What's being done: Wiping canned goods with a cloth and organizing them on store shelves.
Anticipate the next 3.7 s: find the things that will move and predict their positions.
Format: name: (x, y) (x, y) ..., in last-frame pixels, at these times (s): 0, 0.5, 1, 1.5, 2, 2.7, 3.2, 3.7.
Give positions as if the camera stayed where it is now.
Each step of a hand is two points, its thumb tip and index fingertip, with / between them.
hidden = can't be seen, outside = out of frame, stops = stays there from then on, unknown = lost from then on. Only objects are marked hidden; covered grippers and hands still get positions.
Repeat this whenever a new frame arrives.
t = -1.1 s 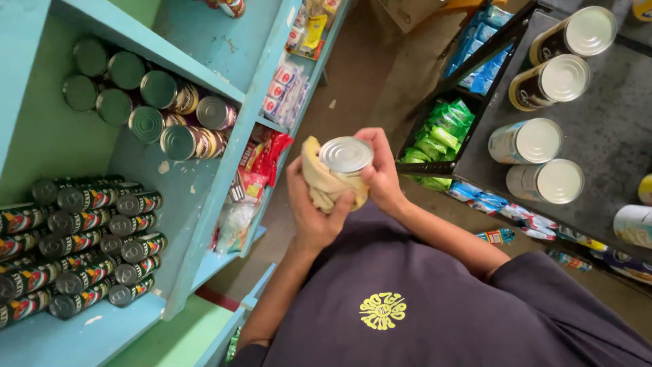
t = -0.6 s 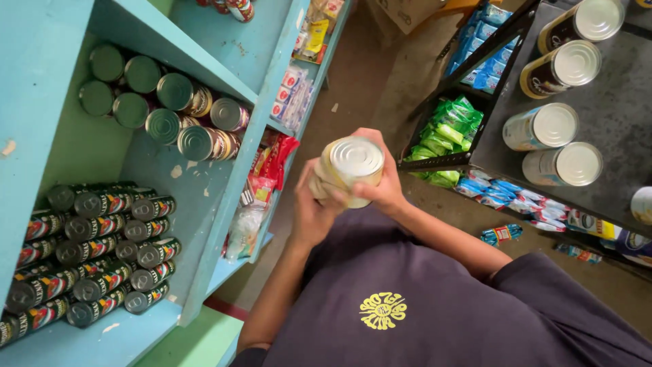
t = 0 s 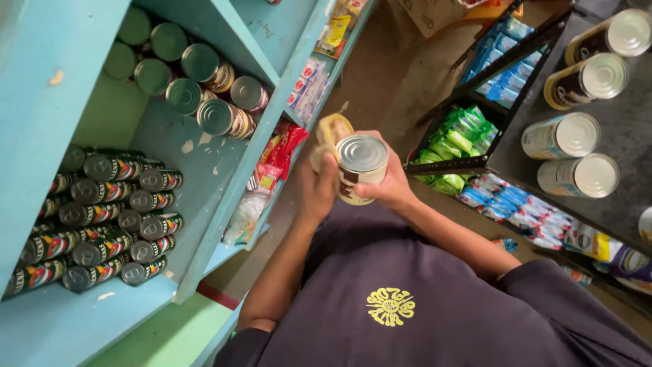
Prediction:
brown and cream labeled tin can: (361, 168) (341, 175) (362, 170) (377, 166) (365, 168) (374, 169) (374, 165) (365, 169)
yellow cloth: (329, 138) (301, 149) (337, 161) (352, 183) (339, 171) (336, 153) (337, 159) (310, 180)
left hand: (339, 160)/(342, 161) (312, 163)/(313, 150) (348, 181)/(321, 140) (363, 189)/(349, 158) (328, 152)/(340, 144) (343, 147)/(346, 138) (350, 160)/(345, 145) (336, 196)/(326, 142)
right hand: (350, 195)/(354, 137) (337, 204)/(331, 140) (371, 157)/(356, 140) (378, 184)/(367, 136) (355, 207)/(365, 140) (355, 210)/(372, 142) (364, 203)/(369, 151) (391, 149)/(350, 155)

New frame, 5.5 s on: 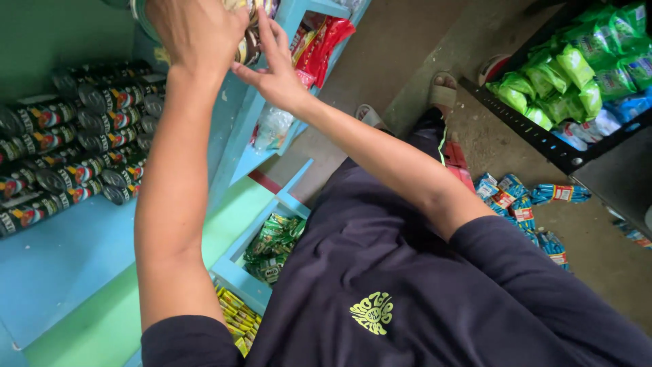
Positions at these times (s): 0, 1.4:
left hand: (237, 2)/outside outside
right hand: (233, 67)/(261, 8) (468, 42)/(458, 45)

